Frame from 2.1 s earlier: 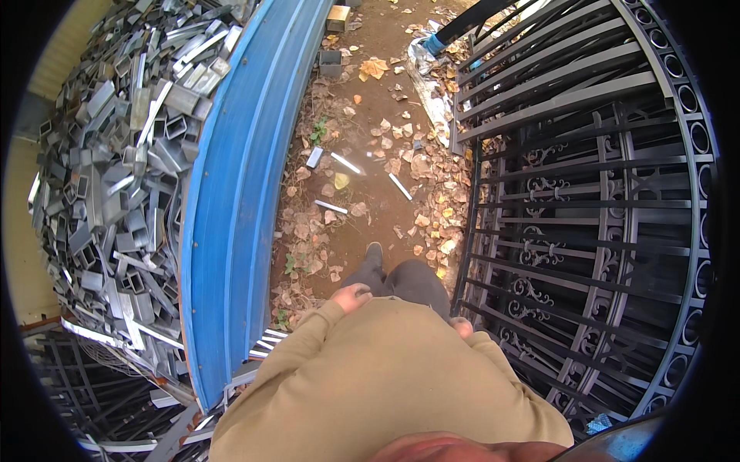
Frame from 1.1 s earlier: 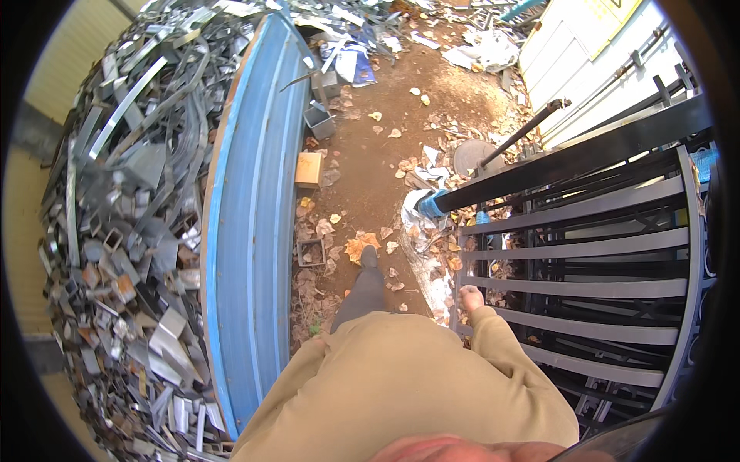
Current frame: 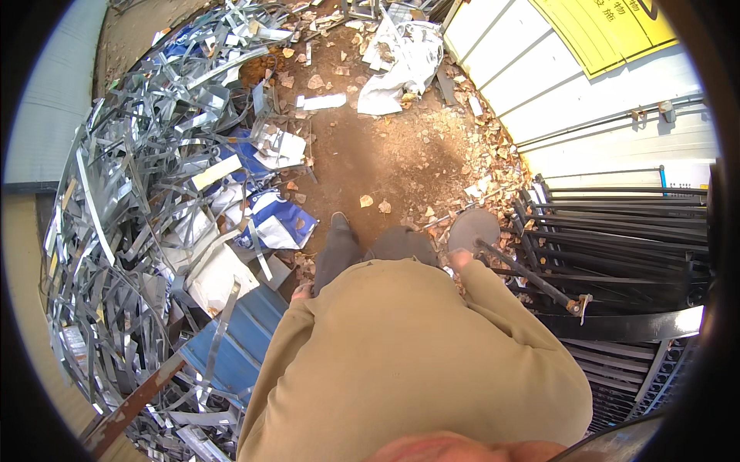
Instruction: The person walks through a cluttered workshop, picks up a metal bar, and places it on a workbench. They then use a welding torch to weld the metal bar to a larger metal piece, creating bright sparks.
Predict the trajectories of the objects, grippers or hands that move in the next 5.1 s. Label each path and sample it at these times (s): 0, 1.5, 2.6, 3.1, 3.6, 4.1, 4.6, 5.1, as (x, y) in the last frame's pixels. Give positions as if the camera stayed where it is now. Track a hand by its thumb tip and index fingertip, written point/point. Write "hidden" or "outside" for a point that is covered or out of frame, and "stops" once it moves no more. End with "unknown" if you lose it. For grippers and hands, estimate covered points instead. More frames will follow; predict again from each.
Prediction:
left hand: (311, 285)/(310, 282) (242, 11)/(242, 17) outside outside outside outside unknown
right hand: (449, 260)/(449, 259) outside outside outside outside outside outside outside

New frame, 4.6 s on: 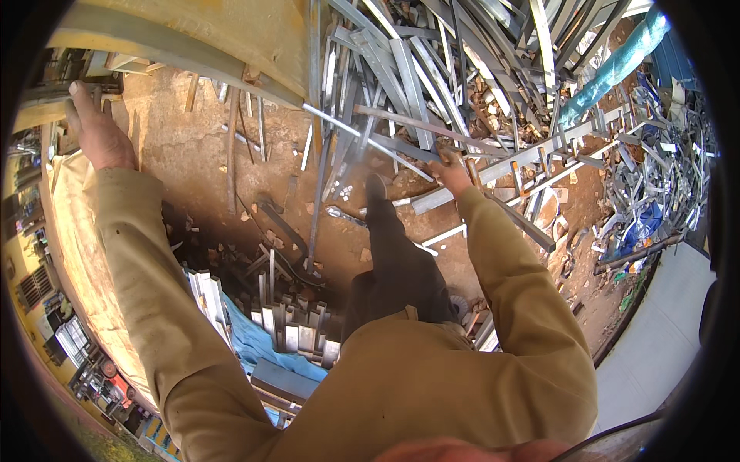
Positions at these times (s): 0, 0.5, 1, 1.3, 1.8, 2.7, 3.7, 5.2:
galvanized rectangular steel tube with mitred end: (412, 90) (409, 78) (424, 80) (488, 80) (382, 99) (106, 158) (69, 87) (41, 161)
left hand: (78, 88)/(74, 101) (128, 51)/(104, 51) (117, 75)/(99, 72) (103, 69)/(88, 65) (199, 124)/(158, 88) (105, 224)/(106, 211) (51, 130)/(57, 130) (39, 169)/(41, 177)
right hand: (430, 163)/(442, 154) (405, 94)/(423, 91) (412, 89)/(434, 82) (459, 75)/(473, 70) (437, 74)/(422, 64) (85, 182)/(93, 173) (67, 69)/(72, 71) (35, 160)/(39, 164)

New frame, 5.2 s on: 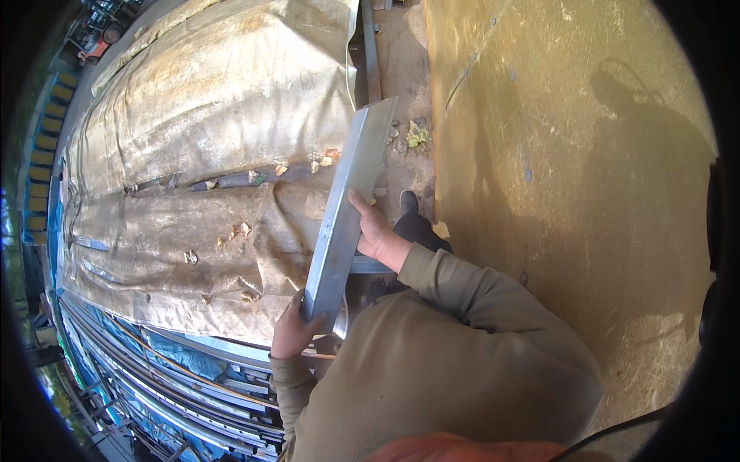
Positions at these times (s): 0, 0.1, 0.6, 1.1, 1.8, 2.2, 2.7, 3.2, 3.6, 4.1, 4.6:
galvanized rectangular steel tube with mitred end: (347, 210) (344, 145) (372, 6) outside outside outside outside outside outside outside outside
left hand: (324, 319)/(300, 290) (329, 239)/(304, 227) (361, 48)/(340, 49) outside outside outside outside outside outside outside outside
right hand: (353, 192)/(336, 199) (344, 142)/(328, 150) outside outside outside outside outside outside outside outside outside

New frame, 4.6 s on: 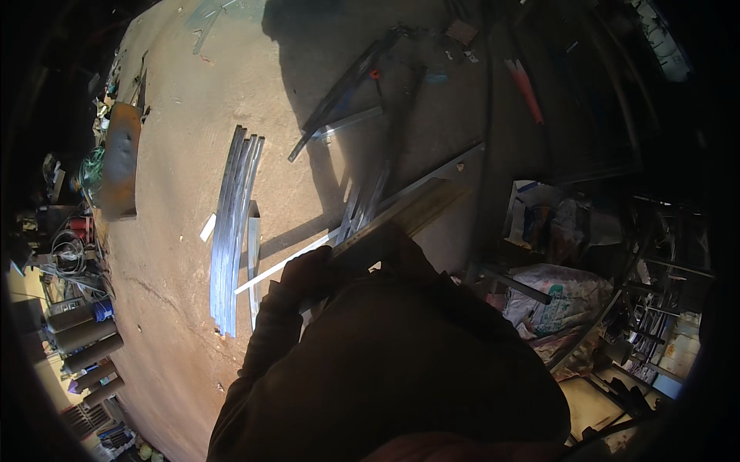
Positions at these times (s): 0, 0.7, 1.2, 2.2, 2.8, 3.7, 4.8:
galvanized rectangular steel tube with mitred end: (395, 225) (394, 38) outside outside outside outside outside
left hand: (345, 274)/(330, 254) (323, 49)/(313, 52) (332, 2)/(331, 7) outside outside outside outside
right hand: (382, 260)/(384, 238) (418, 23)/(416, 30) outside outside outside outside (614, 3)/(612, 3)

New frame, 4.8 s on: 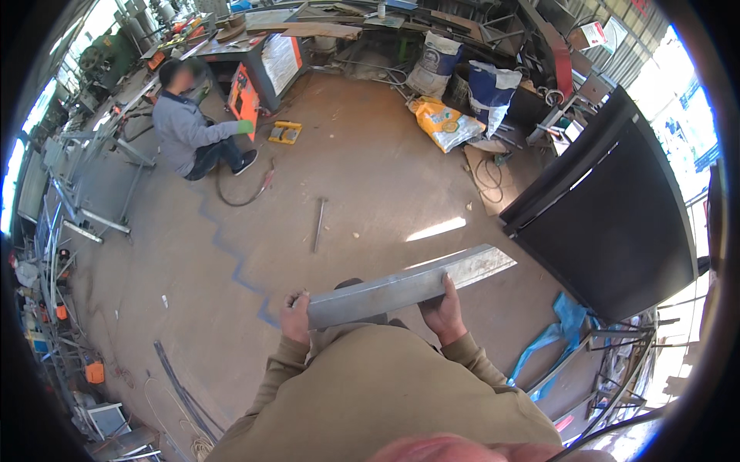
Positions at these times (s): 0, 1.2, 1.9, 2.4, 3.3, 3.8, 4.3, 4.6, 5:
galvanized rectangular steel tube with mitred end: (410, 286) (372, 16) (313, 13) (299, 22) stops
left hand: (306, 294)/(305, 292) (341, 23)/(330, 36) (297, 17)/(294, 25) (281, 24)/(280, 33) (279, 34)/(279, 39) (282, 30)/(282, 36) stops
right hand: (448, 275)/(432, 271) (388, 8)/(383, 12) (321, 9)/(319, 14) (307, 18)/(306, 24) stops

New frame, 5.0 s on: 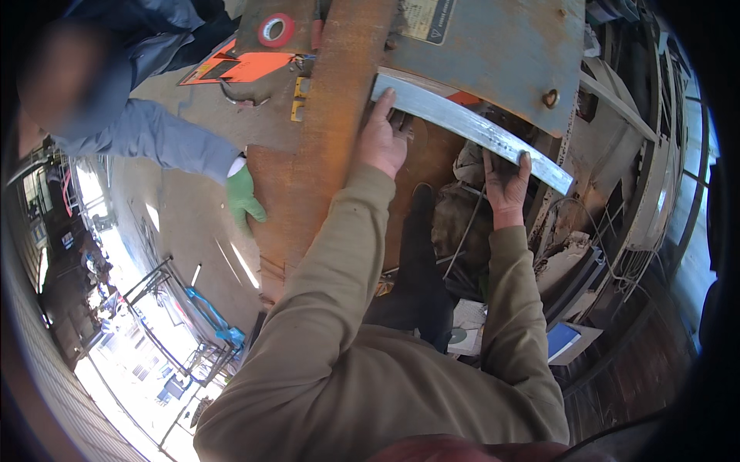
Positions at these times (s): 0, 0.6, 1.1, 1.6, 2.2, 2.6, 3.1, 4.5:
galvanized rectangular steel tube with mitred end: (474, 127) (477, 131) (485, 134) (480, 130) (477, 126) (478, 125) (481, 127) (461, 157)
left hand: (390, 93)/(389, 89) (375, 87)/(383, 85) (368, 83)/(372, 82) (370, 84)/(376, 80) (379, 78)/(381, 78) (378, 77)/(382, 78) (385, 80)/(388, 80) (366, 114)/(371, 104)
right hand: (526, 154)/(516, 144) (517, 150)/(501, 141) (519, 148)/(502, 137) (517, 148)/(505, 140) (516, 144)/(506, 135) (517, 142)/(506, 133) (521, 146)/(510, 137) (471, 163)/(464, 155)

